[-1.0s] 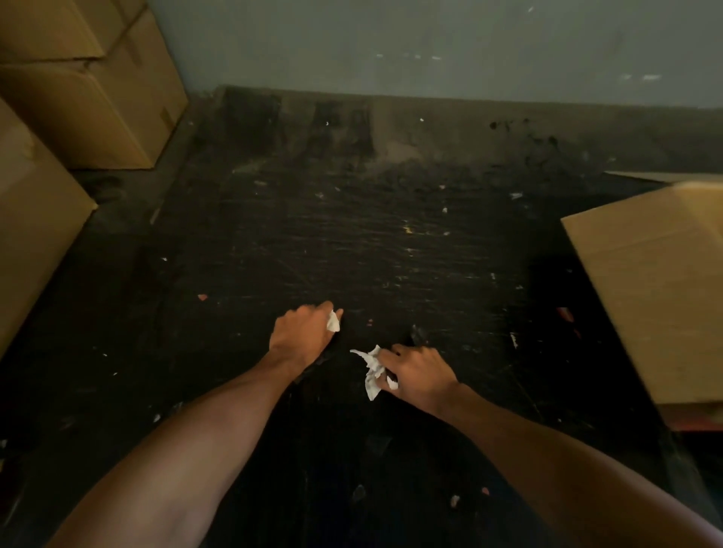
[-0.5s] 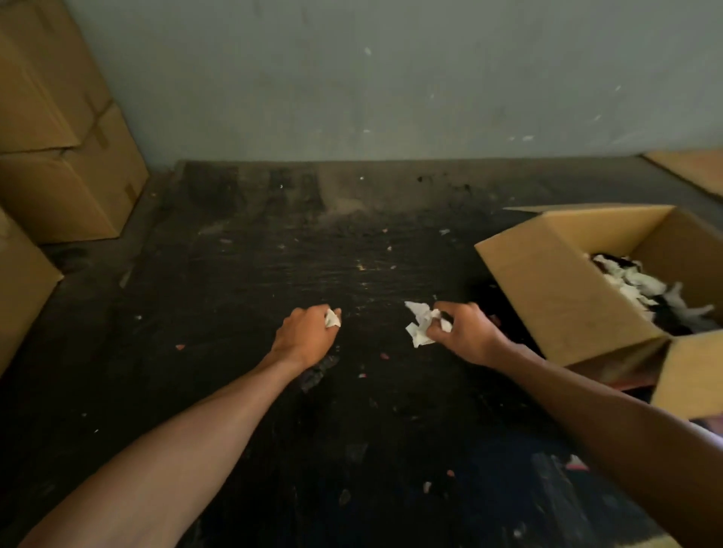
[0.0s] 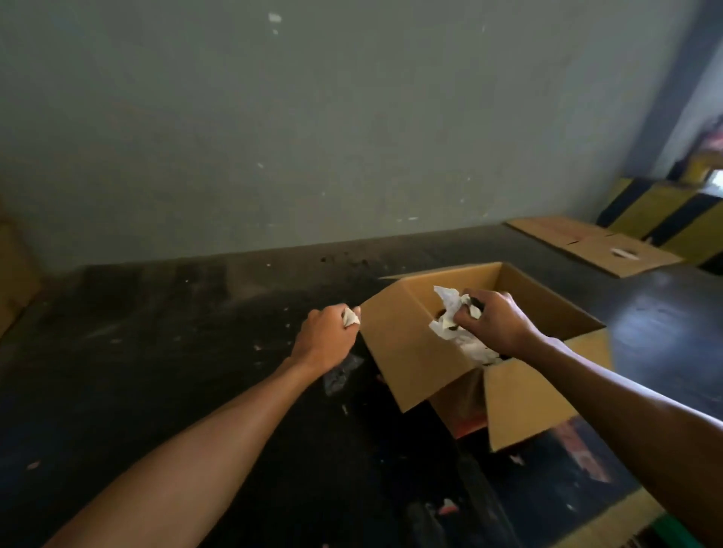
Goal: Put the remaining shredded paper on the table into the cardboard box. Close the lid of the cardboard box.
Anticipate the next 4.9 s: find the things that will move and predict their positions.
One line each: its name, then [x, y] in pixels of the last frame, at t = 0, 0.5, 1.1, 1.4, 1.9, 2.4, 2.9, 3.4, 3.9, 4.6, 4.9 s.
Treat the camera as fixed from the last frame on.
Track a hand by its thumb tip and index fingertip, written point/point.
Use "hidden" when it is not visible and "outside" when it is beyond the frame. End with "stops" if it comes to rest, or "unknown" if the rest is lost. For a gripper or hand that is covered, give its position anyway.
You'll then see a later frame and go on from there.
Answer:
handful of white and black paper scraps: [347, 325] [495, 303] [491, 260] [480, 253] [460, 306] [443, 319] [443, 319] hidden hidden hidden hidden
handful of white paper scraps: [453, 313] [604, 299] [557, 250] [521, 246] [490, 299] hidden hidden hidden hidden hidden hidden
cardboard box with red print: [486, 345] [486, 345] [486, 345] [486, 345] [486, 345] [486, 345] [486, 345] [486, 345] [486, 345] [495, 346] [514, 344]
left hand: [359, 309]/[353, 334] [504, 285]/[500, 314] [500, 243]/[497, 268] [488, 239]/[486, 260] [478, 282]/[450, 296] [469, 329]/[442, 320] [471, 337]/[448, 337] [503, 363]/[491, 373] [472, 310]/[465, 301] [459, 345]/[429, 329] [445, 361]/[425, 375]
right hand: [455, 313]/[465, 319] [598, 302]/[609, 310] [556, 252]/[563, 257] [526, 249]/[519, 246] [494, 300]/[477, 291] [456, 323]/[446, 316] [497, 315]/[487, 319] [527, 348]/[509, 352] [547, 283]/[535, 279] [608, 321]/[605, 331] [612, 276]/[606, 267]

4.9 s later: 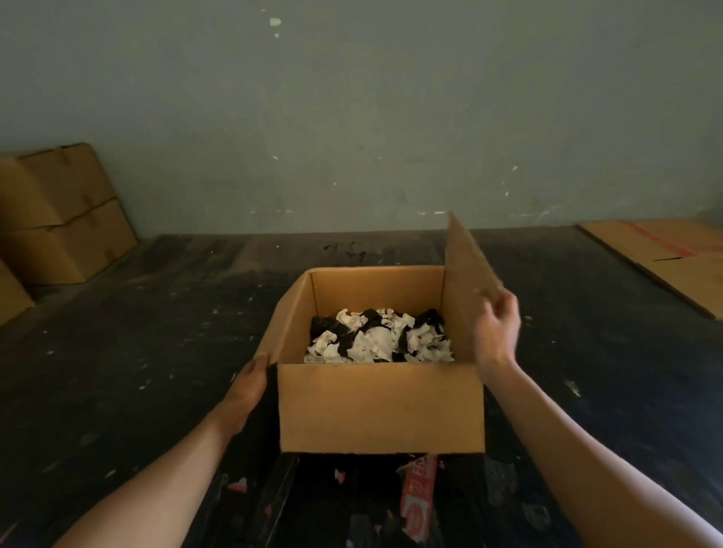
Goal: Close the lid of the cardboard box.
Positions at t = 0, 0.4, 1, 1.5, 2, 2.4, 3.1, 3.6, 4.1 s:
left hand: [265, 350]/[266, 361] [214, 337]/[203, 335] [336, 346]/[338, 340] [277, 297]/[303, 316] [307, 305]/[291, 295] [319, 302]/[306, 290] [317, 300]/[301, 289] [310, 298]/[296, 280] [329, 307]/[320, 298]
right hand: [481, 295]/[488, 284] [387, 368]/[397, 342] [481, 394]/[445, 349] [462, 362]/[453, 355] [446, 299]/[459, 284] [436, 264]/[446, 268] [438, 253]/[435, 251] [427, 297]/[427, 282] [412, 309]/[422, 295]

